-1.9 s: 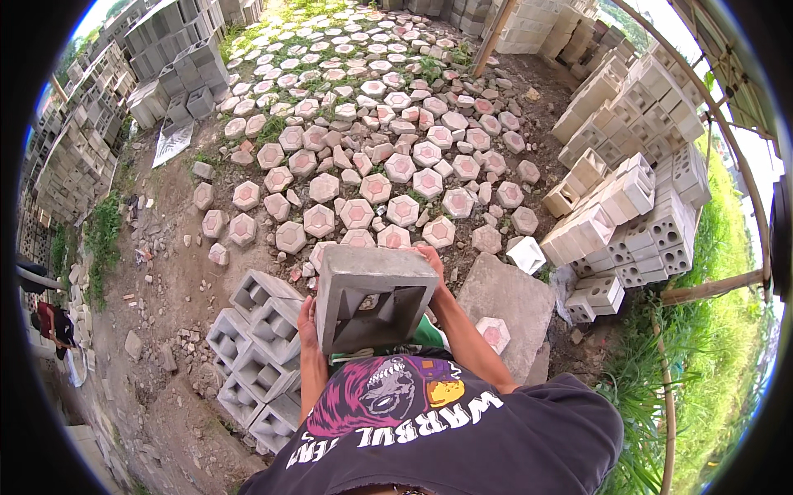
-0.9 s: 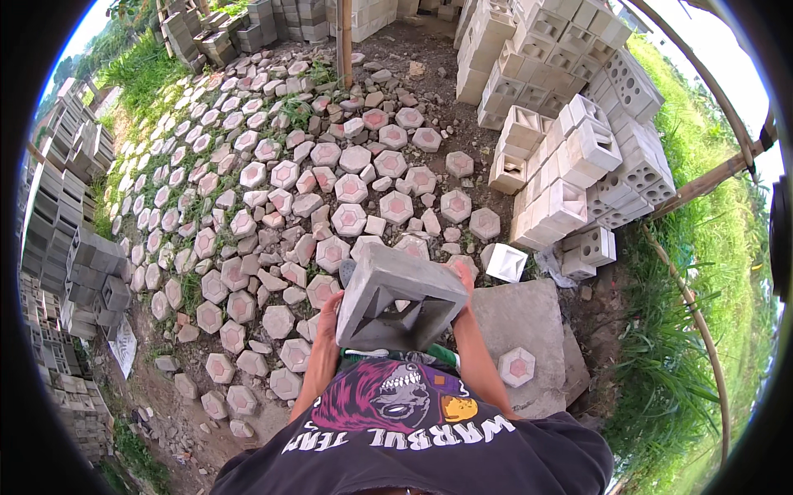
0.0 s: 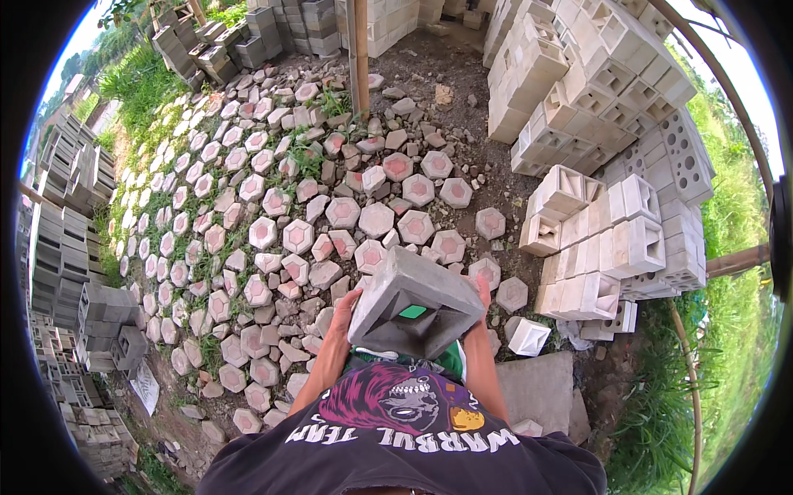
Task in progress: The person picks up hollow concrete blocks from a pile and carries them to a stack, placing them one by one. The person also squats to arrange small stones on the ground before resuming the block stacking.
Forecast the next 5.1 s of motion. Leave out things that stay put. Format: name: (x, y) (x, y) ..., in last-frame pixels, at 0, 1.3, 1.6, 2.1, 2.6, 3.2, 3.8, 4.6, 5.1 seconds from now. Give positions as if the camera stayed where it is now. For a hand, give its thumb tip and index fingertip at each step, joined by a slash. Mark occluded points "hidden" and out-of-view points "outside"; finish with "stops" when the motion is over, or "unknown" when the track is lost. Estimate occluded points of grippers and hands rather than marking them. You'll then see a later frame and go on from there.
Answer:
gray concrete block with star pattern: (415, 306) (478, 98) (471, 65) (466, 49) (463, 23) outside outside outside outside
left hand: (360, 289)/(375, 290) (444, 74)/(451, 82) (434, 58)/(443, 63) (438, 53)/(446, 55) (438, 26)/(442, 31) outside/(406, 1) (359, 0)/(363, 1) outside outside
right hand: (479, 276)/(454, 276) (528, 97)/(508, 93) (505, 51)/(489, 53) (483, 34)/(477, 38) (475, 15)/(469, 17) outside outside outside outside

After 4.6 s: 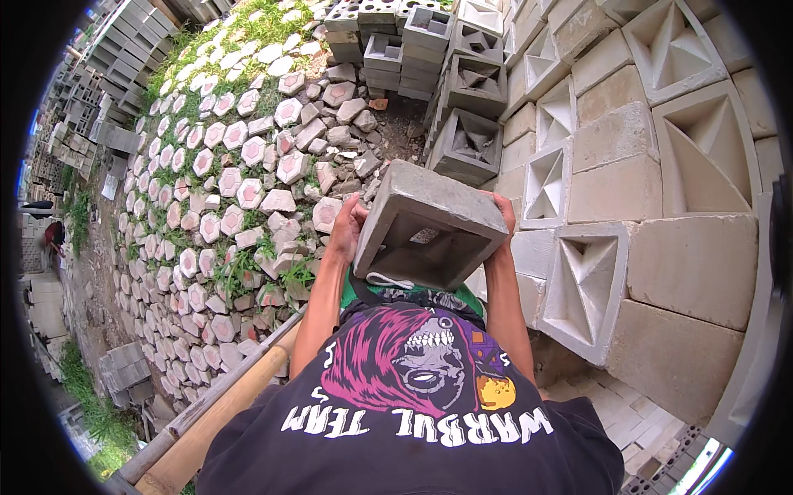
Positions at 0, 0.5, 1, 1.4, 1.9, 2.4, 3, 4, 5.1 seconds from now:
gray concrete block with star pattern: (429, 230) (463, 174) (450, 152) (460, 159) (469, 158) (464, 161) (477, 162) (478, 138) hidden
left hand: (353, 196)/(372, 215) (428, 129)/(429, 151) (417, 125)/(419, 147) (425, 137)/(437, 156) (434, 145)/(435, 169) (428, 129)/(435, 144) (442, 124)/(452, 141) (461, 149)/(443, 166) (465, 378)/(463, 372)
right hand: (496, 195)/(477, 191) (530, 172)/(514, 164) (501, 132)/(498, 150) (483, 142)/(497, 142) (491, 140)/(500, 138) (483, 175)/(504, 197) (486, 175)/(491, 185) (467, 162)/(465, 176) (369, 385)/(371, 378)

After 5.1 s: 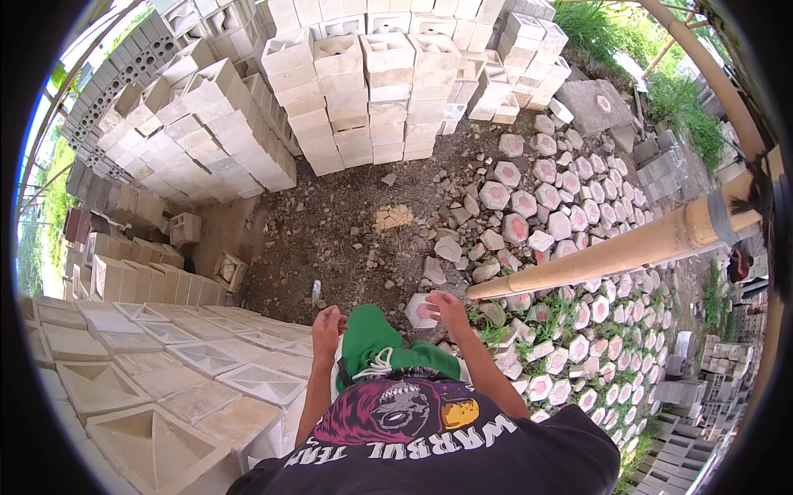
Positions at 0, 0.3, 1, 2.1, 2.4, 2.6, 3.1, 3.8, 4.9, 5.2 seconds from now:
left hand: (335, 310)/(337, 309) (338, 236)/(340, 246) (405, 133)/(405, 138) (525, 81)/(524, 84) (541, 84)/(540, 87) (567, 88)/(566, 91) (626, 103)/(625, 105) (648, 107)/(648, 109) (668, 115)/(666, 115) (668, 121)/(666, 122)
right hand: (433, 293)/(430, 293) (440, 255)/(438, 259) (461, 171)/(462, 176) (540, 112)/(539, 119) (550, 95)/(549, 101) (574, 102)/(572, 108) (629, 112)/(626, 116) (652, 114)/(649, 117) (674, 127)/(671, 129) (673, 132)/(670, 134)

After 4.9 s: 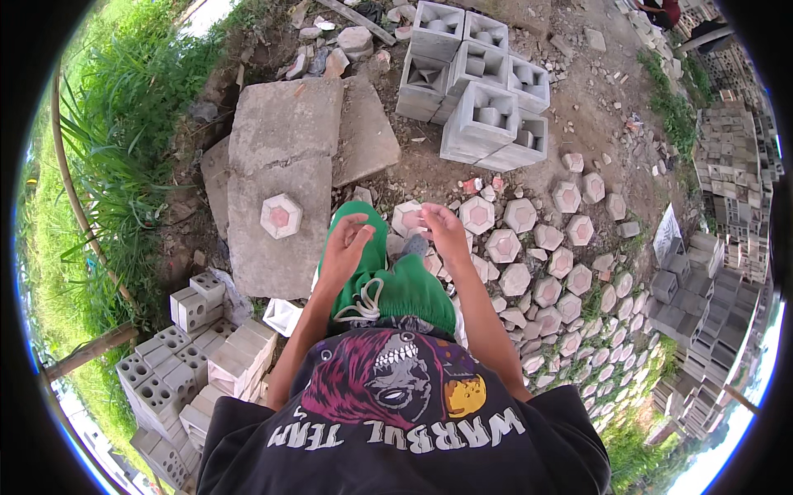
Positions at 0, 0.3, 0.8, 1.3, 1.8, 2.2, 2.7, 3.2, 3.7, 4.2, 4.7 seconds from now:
gray concrete block with star pattern: (425, 77) (425, 77) (425, 77) (424, 81) (422, 82) (421, 83) (416, 84) (412, 88) (403, 78) (421, 46) (399, 47)
left hand: (369, 229)/(366, 218) (391, 145)/(389, 144) (393, 81)/(389, 83) (410, 80)/(401, 74) (408, 81)/(402, 75) (406, 81)/(402, 75) (389, 66)/(389, 81) (395, 70)/(399, 82) (373, 48)/(383, 70) (406, 3)/(421, 34) (442, 6)/(435, 31)
right hand: (425, 210)/(421, 209) (436, 144)/(432, 150) (416, 109)/(413, 118) (428, 99)/(431, 114) (428, 103)/(432, 110) (425, 106)/(431, 111) (427, 105)/(430, 112) (439, 112)/(430, 108) (430, 129)/(419, 122) (457, 119)/(449, 106) (407, 132)/(411, 115)

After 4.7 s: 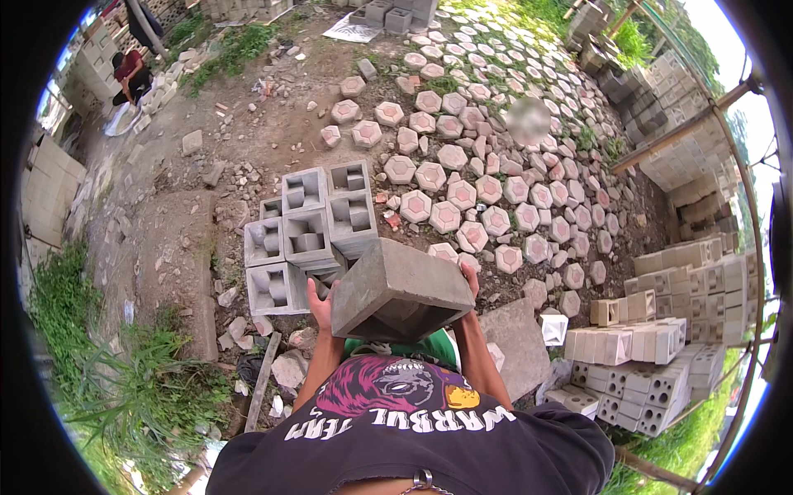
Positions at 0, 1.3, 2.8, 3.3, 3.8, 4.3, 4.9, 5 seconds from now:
gray concrete block with star pattern: (400, 295) (526, 270) (584, 147) (593, 135) (600, 95) (588, 89) (609, 77) (611, 78)
left hand: (307, 283)/(344, 279) (474, 210)/(484, 228) (543, 119)/(553, 134) (555, 114)/(557, 124) (573, 79)/(574, 87) (554, 80)/(552, 82) (582, 66)/(582, 70) (584, 68)/(582, 68)
right hand: (460, 263)/(443, 266) (559, 295)/(545, 282) (604, 174)/(595, 163) (613, 165)/(605, 152) (616, 129)/(607, 117) (610, 108)/(602, 99) (625, 94)/(618, 88) (626, 96)/(619, 90)

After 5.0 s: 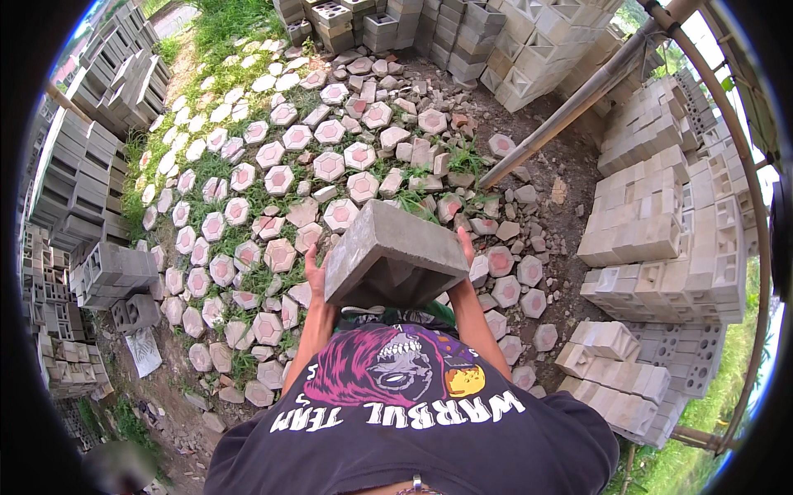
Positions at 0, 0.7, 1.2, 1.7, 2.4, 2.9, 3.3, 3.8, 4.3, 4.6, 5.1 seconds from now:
gray concrete block with star pattern: (394, 256) (402, 150) (395, 100) (417, 64) (473, 57) (486, 48) (493, 62) (486, 100) stops
left hand: (320, 251)/(318, 241) (336, 125)/(355, 135) (345, 69)/(361, 82) (365, 49)/(379, 58) (434, 43)/(445, 46) (452, 40)/(460, 41) (461, 49)/(469, 52) (464, 88)/(468, 91) (463, 95)/(467, 97) (467, 96)/(470, 99) (465, 100)/(469, 104)
right hand: (461, 228)/(434, 227) (467, 143)/(441, 134) (453, 110)/(436, 104) (466, 65)/(447, 61) (519, 61)/(502, 65) (521, 55)/(509, 59) (523, 74)/(515, 75) (505, 106)/(499, 105) (498, 106)/(493, 107) (502, 106)/(494, 110) (495, 102)/(491, 108)

